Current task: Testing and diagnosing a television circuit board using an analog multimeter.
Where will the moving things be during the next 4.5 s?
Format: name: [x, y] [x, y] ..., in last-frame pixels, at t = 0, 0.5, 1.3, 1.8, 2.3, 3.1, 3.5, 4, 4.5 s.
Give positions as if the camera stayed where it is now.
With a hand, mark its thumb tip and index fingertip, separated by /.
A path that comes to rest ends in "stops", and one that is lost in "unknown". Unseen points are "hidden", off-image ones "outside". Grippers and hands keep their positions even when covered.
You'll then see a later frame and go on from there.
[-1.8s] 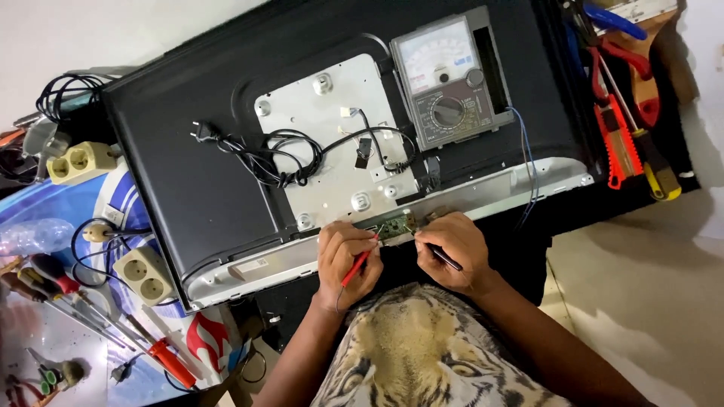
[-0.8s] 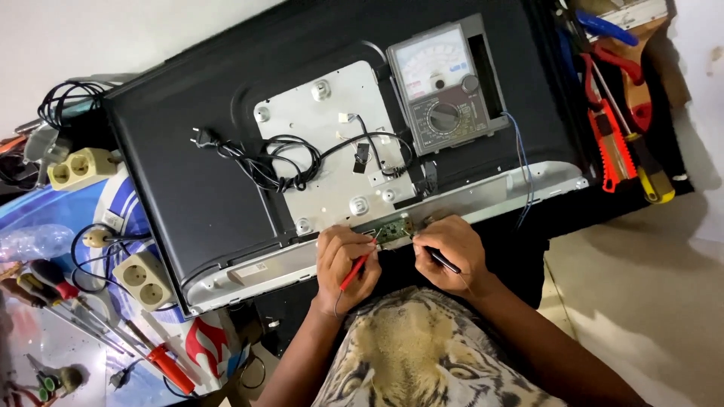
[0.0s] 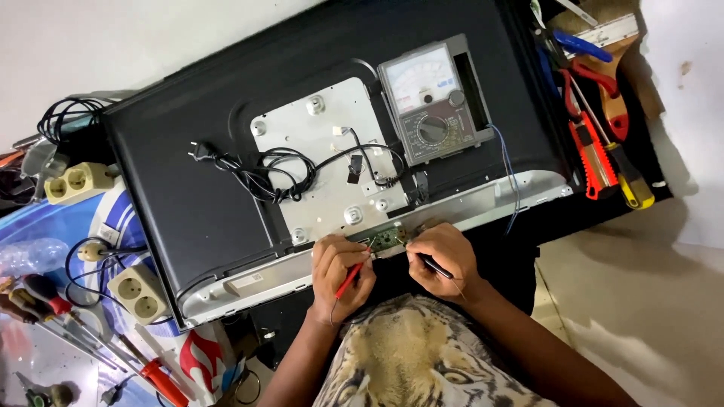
left hand: [368, 257]/[367, 258] [366, 257]/[367, 258] [367, 256]/[367, 259] [365, 256]/[366, 260] [367, 257]/[366, 260] [362, 259]/[361, 260] [360, 263]/[357, 264] [370, 263]/[370, 256] [369, 269]/[381, 264]

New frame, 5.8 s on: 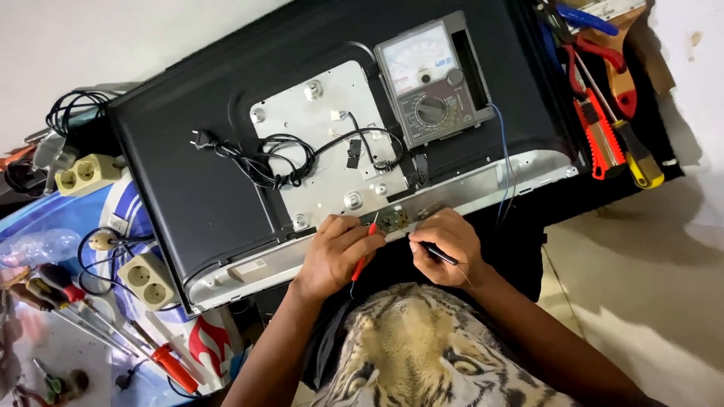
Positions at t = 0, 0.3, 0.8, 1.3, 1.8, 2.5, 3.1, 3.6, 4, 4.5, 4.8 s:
red multimeter probe: [364, 251] [371, 249] [372, 252] [368, 252] [368, 252] [367, 253] [367, 254] [364, 255] [348, 262] stops
left hand: [375, 241]/[383, 242] [378, 239]/[387, 239] [379, 240]/[388, 240] [384, 237]/[390, 236] [384, 238]/[389, 237] [383, 240]/[388, 240] [382, 239]/[387, 240] [375, 240]/[383, 239] [359, 249]/[359, 232] [367, 246]/[363, 244] [363, 245]/[363, 245]

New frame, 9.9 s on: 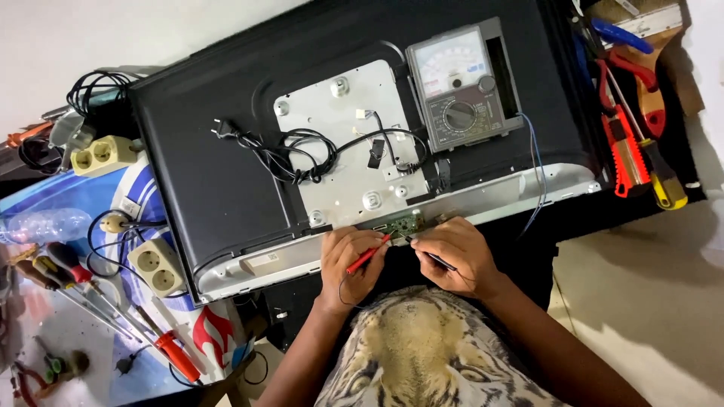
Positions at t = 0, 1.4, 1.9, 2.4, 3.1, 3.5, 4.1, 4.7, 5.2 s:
red multimeter probe: [368, 254] [369, 253] [367, 257] [370, 260] [373, 264] [376, 267] [380, 273] [380, 270] [368, 267]
black multimeter probe: [438, 260] [437, 262] [441, 256] [438, 249] [437, 248] [439, 248] [440, 242] stops
left hand: [387, 245]/[381, 243] [388, 245]/[382, 244] [385, 248]/[381, 246] [388, 248]/[386, 247] [387, 248]/[390, 248] [388, 251]/[395, 252] [396, 259]/[401, 254] [394, 257]/[400, 254] [388, 249]/[392, 243]
right hand: [417, 257]/[414, 251] [416, 255]/[411, 251] [420, 253]/[411, 246] [420, 246]/[413, 237] [418, 247]/[413, 237] [419, 242]/[412, 234] stops

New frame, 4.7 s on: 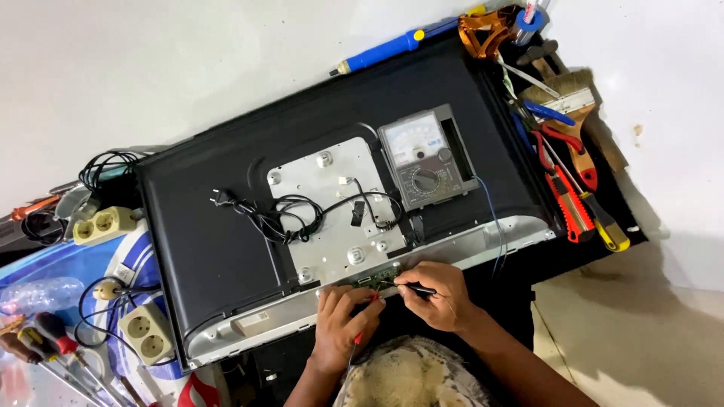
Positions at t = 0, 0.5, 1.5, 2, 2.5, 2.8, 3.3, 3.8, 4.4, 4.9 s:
red multimeter probe: [364, 320] [353, 317] [355, 310] [338, 315] [336, 310] [337, 309] [332, 314] [345, 306] [349, 304] [329, 320]
left hand: [377, 306]/[382, 303] [371, 298]/[374, 293] [371, 296]/[371, 295] [352, 301]/[351, 300] [351, 294]/[348, 295] [351, 291]/[350, 295] [346, 307]/[347, 286] [356, 290]/[358, 283] [356, 288]/[361, 280] [337, 300]/[339, 280]

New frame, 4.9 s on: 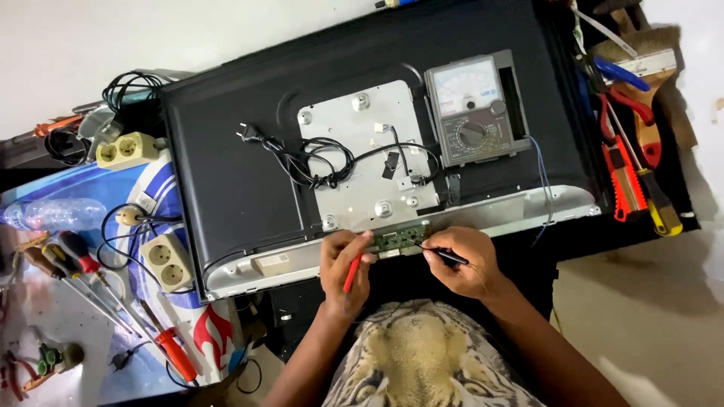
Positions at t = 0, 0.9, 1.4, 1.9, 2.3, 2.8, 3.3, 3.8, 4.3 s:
red multimeter probe: [354, 269] [358, 248] [357, 249] [358, 249] [358, 250] [358, 249] [353, 253] stops
black multimeter probe: [447, 254] [431, 266] [426, 265] [425, 271] [428, 273] [433, 273] [430, 266] stops
left hand: [365, 250]/[369, 231] [376, 242]/[364, 240] [376, 242]/[365, 242] [375, 240]/[365, 243] [375, 240]/[365, 243] [376, 241]/[366, 243] [369, 243]/[360, 247] [374, 247]/[366, 251] [375, 246]/[368, 250]
right hand: [424, 251]/[425, 245] [409, 256]/[403, 253] [409, 256]/[399, 253] [408, 257]/[392, 252] [410, 259]/[397, 254] [414, 256]/[403, 254] [413, 257]/[404, 250] stops

